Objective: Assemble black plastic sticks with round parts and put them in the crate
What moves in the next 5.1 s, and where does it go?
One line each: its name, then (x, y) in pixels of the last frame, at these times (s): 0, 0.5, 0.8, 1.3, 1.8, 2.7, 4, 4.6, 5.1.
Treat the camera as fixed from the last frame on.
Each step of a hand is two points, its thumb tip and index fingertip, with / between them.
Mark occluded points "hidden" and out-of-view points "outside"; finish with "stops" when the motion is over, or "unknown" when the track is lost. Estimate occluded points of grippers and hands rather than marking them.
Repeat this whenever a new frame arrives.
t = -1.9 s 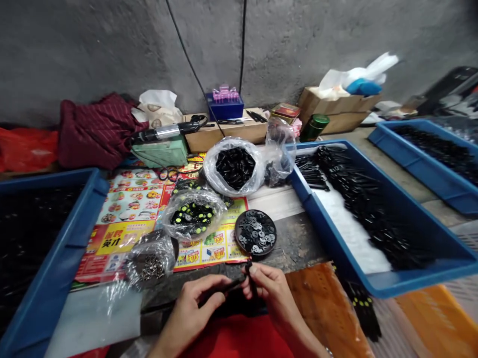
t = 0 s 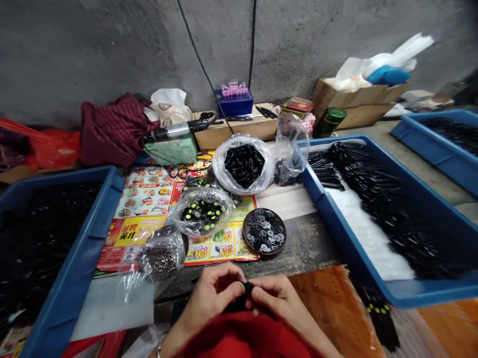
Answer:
black plastic stick: (246, 292) (255, 285) (275, 230) hidden hidden (253, 279) (253, 281) (241, 286) (239, 293)
black plastic stick: (250, 292) (258, 286) hidden hidden hidden hidden hidden hidden hidden
short black plastic head piece: hidden hidden hidden hidden (257, 169) (244, 270) (249, 272) (240, 280) (238, 289)
left hand: (246, 286)/(244, 287) (249, 279)/(253, 280) (233, 193)/(244, 187) (228, 187)/(235, 187) (257, 174)/(262, 168) (247, 263)/(238, 264) (253, 270)/(244, 275) (237, 286)/(247, 281) (240, 296)/(248, 294)
right hand: (249, 289)/(241, 305) (257, 284)/(254, 307) (266, 223)/(256, 227) (263, 196)/(258, 199) (269, 199)/(264, 204) (254, 279)/(250, 296) (250, 278)/(246, 297) (247, 286)/(240, 301) (243, 293)/(242, 314)

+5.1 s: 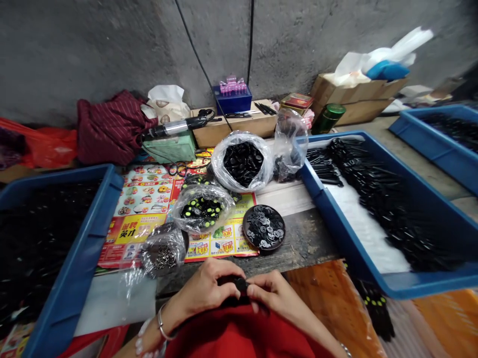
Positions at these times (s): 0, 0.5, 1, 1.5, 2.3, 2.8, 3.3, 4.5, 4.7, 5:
short black plastic head piece: (238, 283) (224, 279) (229, 272) (229, 272) (234, 274) (234, 275) (231, 282) (232, 277) (229, 274) (231, 292)
small metal screw: hidden hidden hidden (163, 255) (231, 282) (233, 276) (235, 284) hidden hidden hidden
left hand: (240, 290)/(248, 288) (162, 256)/(166, 248) (164, 259)/(168, 248) (163, 257)/(164, 256) (231, 284)/(228, 284) (230, 282)/(230, 277) (237, 291)/(234, 280) (235, 279)/(232, 274) (233, 282)/(237, 274) (233, 296)/(244, 292)
right hand: (243, 287)/(242, 307) (231, 286)/(240, 310) (235, 280)/(240, 298) (236, 280)/(240, 298) (240, 286)/(233, 280) (243, 286)/(233, 280) (239, 291)/(235, 308) (235, 283)/(235, 305) (235, 281)/(240, 305) (238, 293)/(247, 316)

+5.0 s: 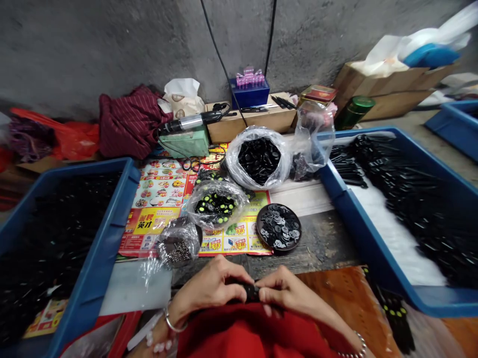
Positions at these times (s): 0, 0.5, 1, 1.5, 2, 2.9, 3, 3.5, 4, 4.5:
black plastic stick: (251, 292) (252, 282) (255, 286) (254, 269) (215, 264) (212, 262) (213, 263) (217, 262) (222, 258) (222, 256)
short black plastic head piece: (246, 288) (247, 277) (248, 269) (249, 261) (217, 251) (227, 250) (228, 251) (232, 250) (237, 246) (234, 245)
round black cap with green dot: hidden hidden hidden hidden hidden hidden hidden (225, 213) (244, 244) (240, 243)
left hand: (248, 293)/(259, 289) (246, 282)/(255, 275) (253, 287)/(259, 288) (246, 274)/(252, 266) (215, 256)/(218, 250) (219, 264)/(225, 251) (220, 263)/(225, 250) (225, 264)/(231, 251) (231, 259)/(234, 252) (228, 258)/(232, 250)
right hand: (253, 291)/(262, 314) (257, 282)/(257, 301) (253, 280)/(256, 300) (256, 271)/(253, 285) (241, 254)/(234, 257) (219, 213)/(213, 212) (220, 212)/(213, 212) (231, 217)/(220, 215) (245, 240)/(238, 241) (245, 241)/(236, 239)

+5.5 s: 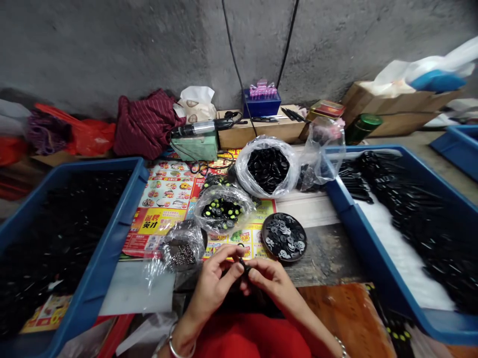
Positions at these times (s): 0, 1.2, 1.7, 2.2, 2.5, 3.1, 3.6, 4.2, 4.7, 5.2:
black plastic stick: (244, 273) (220, 266) (227, 263) (231, 261) (235, 260) (240, 263) (246, 265) (253, 267) stops
short black plastic head piece: (243, 266) (219, 252) (233, 254) (238, 251) (242, 249) (247, 253) (253, 255) (259, 257) stops
round black cap with green dot: (248, 268) (240, 249) (237, 251) (249, 274) (230, 297) (247, 279) (259, 266) stops
left hand: (243, 264)/(246, 255) (221, 258)/(224, 252) (235, 266)/(229, 252) (237, 263)/(235, 252) (238, 263)/(237, 256) (240, 265)/(242, 258) (248, 268)/(247, 261) (250, 271)/(254, 264) (252, 272)/(255, 265) (255, 272)/(255, 265)
right hand: (249, 271)/(240, 273) (246, 257)/(235, 252) (245, 253)/(238, 255) (247, 274)/(248, 271) (230, 301)/(232, 291) (227, 306)/(220, 301) (261, 270)/(256, 258) (258, 270)/(258, 259) (258, 269)/(258, 261) (260, 268)/(258, 263)

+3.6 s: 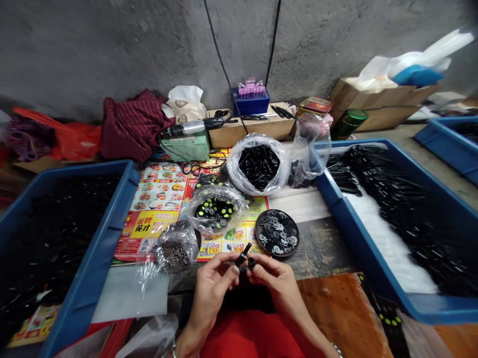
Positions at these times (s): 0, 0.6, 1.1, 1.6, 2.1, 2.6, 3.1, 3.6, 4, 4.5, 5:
black plastic stick: (238, 263) (245, 265) (246, 265) (247, 264) (249, 264) (250, 264) (252, 266) (252, 266) (252, 265) (250, 263) (254, 264)
short black plastic head piece: (245, 253) (251, 255) (251, 254) (252, 254) (254, 254) (254, 254) (256, 256) (256, 257) (256, 257) (255, 254) (260, 255)
left hand: (240, 266)/(239, 259) (243, 269)/(246, 262) (245, 269)/(247, 262) (248, 270)/(248, 263) (248, 270)/(248, 262) (247, 270)/(248, 262) (249, 272)/(251, 264) (250, 271)/(252, 263) stops
right hand: (253, 267)/(249, 256) (250, 267)/(250, 256) (251, 266)/(250, 259) (253, 265)/(250, 261) (254, 260)/(251, 260) (252, 267)/(255, 260) (260, 257)/(258, 258) (259, 258)/(256, 273) (252, 269)/(252, 267) (255, 262)/(255, 260) (258, 258)/(255, 255)

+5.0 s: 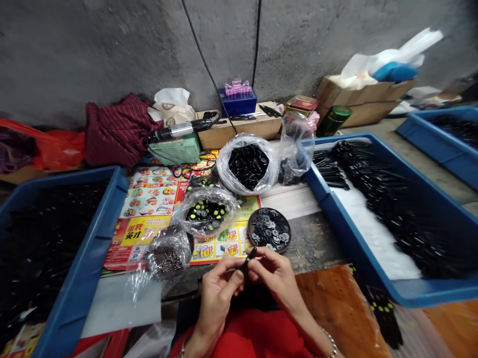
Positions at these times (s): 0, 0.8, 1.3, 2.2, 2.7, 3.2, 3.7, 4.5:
black plastic stick: (246, 265) (249, 267) (252, 272) (254, 272) (258, 279) (262, 275) (256, 280) (267, 290)
short black plastic head piece: (252, 255) (255, 257) (259, 262) (260, 261) (268, 262) (270, 256) (263, 262) (274, 267)
round black cap with green dot: (249, 260) (253, 263) (256, 268) (258, 267) (266, 270) (270, 263) (262, 271) (273, 276)
left hand: (245, 271)/(246, 264) (250, 274)/(249, 267) (252, 277)/(254, 271) (256, 281)/(256, 270) (250, 285)/(253, 275) (251, 286)/(254, 274) (249, 290)/(252, 277) (254, 295)/(249, 281)
right hand: (250, 259)/(248, 255) (256, 261)/(254, 264) (253, 273)/(261, 282) (257, 270)/(257, 271) (253, 281)/(249, 269) (261, 279)/(255, 268) (255, 284)/(252, 288) (271, 290)/(262, 288)

